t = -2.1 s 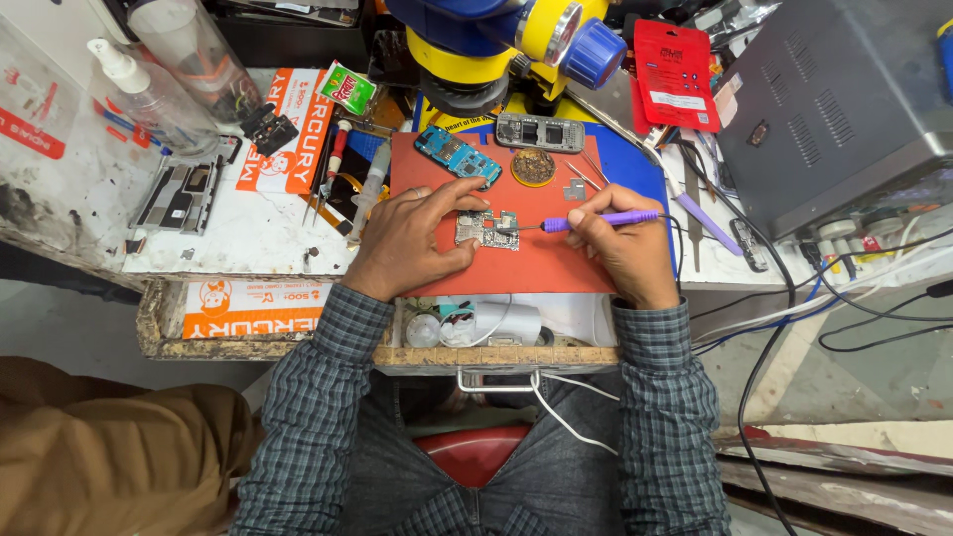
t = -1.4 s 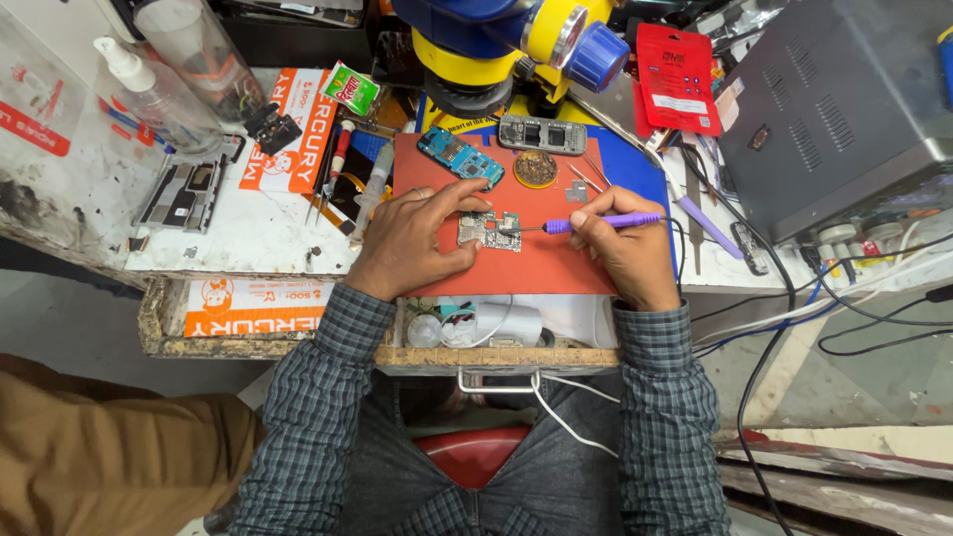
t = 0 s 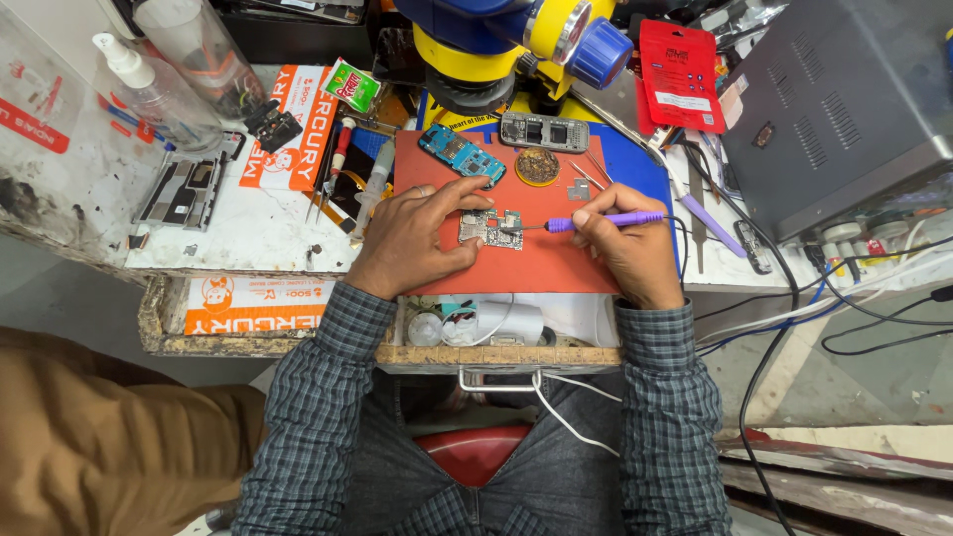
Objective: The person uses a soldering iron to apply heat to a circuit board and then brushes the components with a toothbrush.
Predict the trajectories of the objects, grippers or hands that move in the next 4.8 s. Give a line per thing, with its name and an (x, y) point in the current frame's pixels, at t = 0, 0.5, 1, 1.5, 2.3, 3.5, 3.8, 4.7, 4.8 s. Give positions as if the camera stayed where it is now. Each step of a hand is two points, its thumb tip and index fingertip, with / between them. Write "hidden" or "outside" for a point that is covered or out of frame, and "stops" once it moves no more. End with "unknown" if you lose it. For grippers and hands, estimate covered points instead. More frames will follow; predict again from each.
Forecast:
left hand: (475, 243)/(482, 176) (475, 242)/(483, 175) (473, 242)/(483, 174) (474, 242)/(481, 173) (473, 242)/(483, 174) (473, 241)/(461, 200) stops

